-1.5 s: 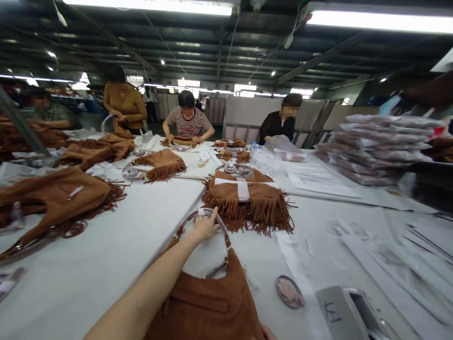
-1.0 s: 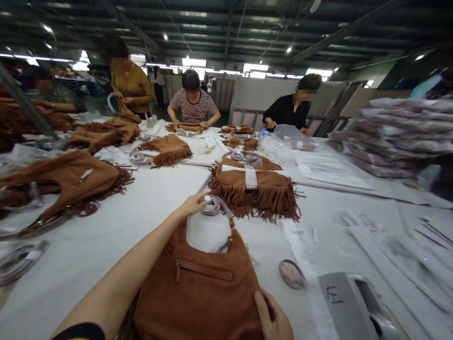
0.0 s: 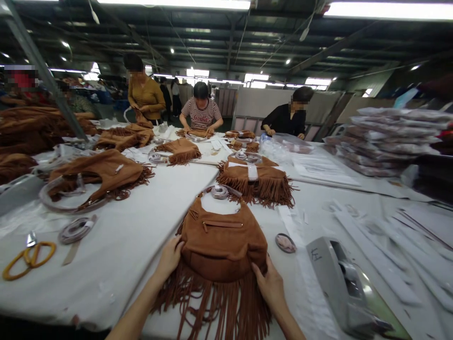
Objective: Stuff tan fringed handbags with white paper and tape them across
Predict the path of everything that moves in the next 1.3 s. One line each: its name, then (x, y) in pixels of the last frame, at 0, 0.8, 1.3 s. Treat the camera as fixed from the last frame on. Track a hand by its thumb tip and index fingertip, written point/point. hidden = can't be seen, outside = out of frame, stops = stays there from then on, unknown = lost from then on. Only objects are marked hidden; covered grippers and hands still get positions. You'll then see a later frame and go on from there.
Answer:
left hand: (181, 242)/(184, 237) (209, 296)/(222, 288) (214, 296)/(217, 293)
right hand: (257, 263)/(261, 251) (236, 305)/(221, 293) (231, 297)/(230, 296)

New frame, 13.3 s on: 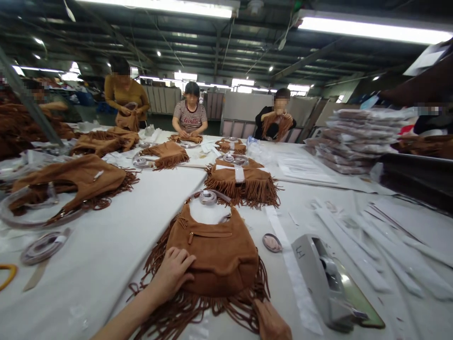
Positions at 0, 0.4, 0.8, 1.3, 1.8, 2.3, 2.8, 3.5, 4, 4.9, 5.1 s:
tan fringed handbag: (211, 253) (213, 255) (207, 255) (207, 252) (206, 256) (205, 259) (204, 263) (204, 262) (207, 259) (204, 266) (202, 266)
left hand: (190, 271)/(196, 257) (179, 286)/(194, 258) (178, 262)/(185, 260) (202, 293)/(204, 267) (189, 267)/(189, 267) (175, 265)/(171, 268) (178, 268)/(172, 267) (181, 267)/(185, 257) (193, 274)/(191, 272) (187, 256)/(178, 263) (183, 256)/(178, 259)

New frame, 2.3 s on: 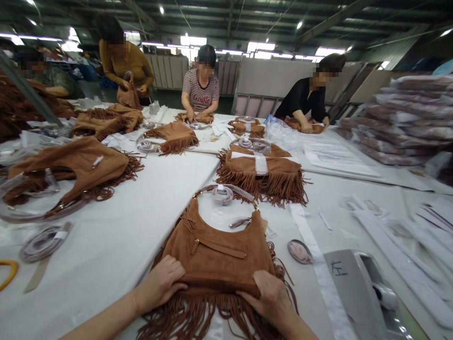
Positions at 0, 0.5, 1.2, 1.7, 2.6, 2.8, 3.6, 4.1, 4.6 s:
tan fringed handbag: (218, 262) (217, 266) (216, 265) (219, 261) (216, 268) (214, 268) (217, 251) (207, 263) (203, 262)
left hand: (184, 280)/(179, 283) (188, 283)/(181, 279) (191, 284)/(196, 270) (206, 292)/(203, 290) (198, 268)/(188, 272) (194, 268)/(187, 269) unknown
right hand: (242, 287)/(253, 285) (258, 300)/(258, 295) (235, 298)/(242, 276) (233, 295)/(236, 296) (244, 271)/(248, 277) (246, 270)/(247, 279) (248, 269)/(249, 271) (257, 268)/(253, 270) (271, 256)/(273, 268)

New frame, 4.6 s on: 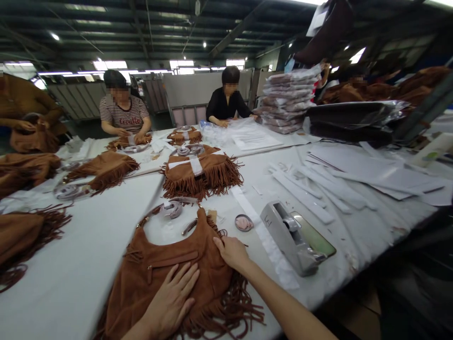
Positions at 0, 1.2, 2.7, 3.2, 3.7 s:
tan fringed handbag: (170, 279) (172, 276) (172, 275) (173, 271) (177, 264)
left hand: (190, 294)/(200, 273) (188, 295)/(189, 292) (190, 288)/(188, 278) (189, 288)/(199, 269) (188, 282)/(196, 263)
right hand: (215, 236)/(222, 246) (222, 288)/(216, 267) (211, 274)/(213, 264) (208, 260)/(213, 260) (194, 253)/(190, 252)

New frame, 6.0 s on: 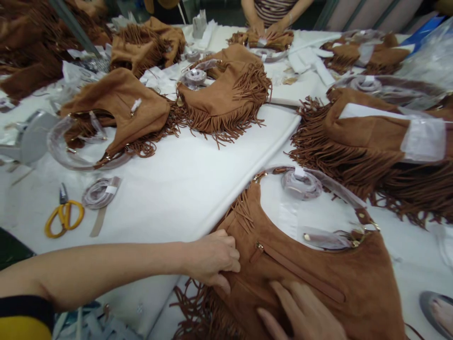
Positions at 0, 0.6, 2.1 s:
tan fringed handbag: (297, 288) (295, 287) (287, 304)
left hand: (230, 297)/(225, 274) (215, 297)/(227, 268) (228, 306)/(240, 305)
right hand: (252, 305)/(259, 281) (234, 292)/(229, 291) outside

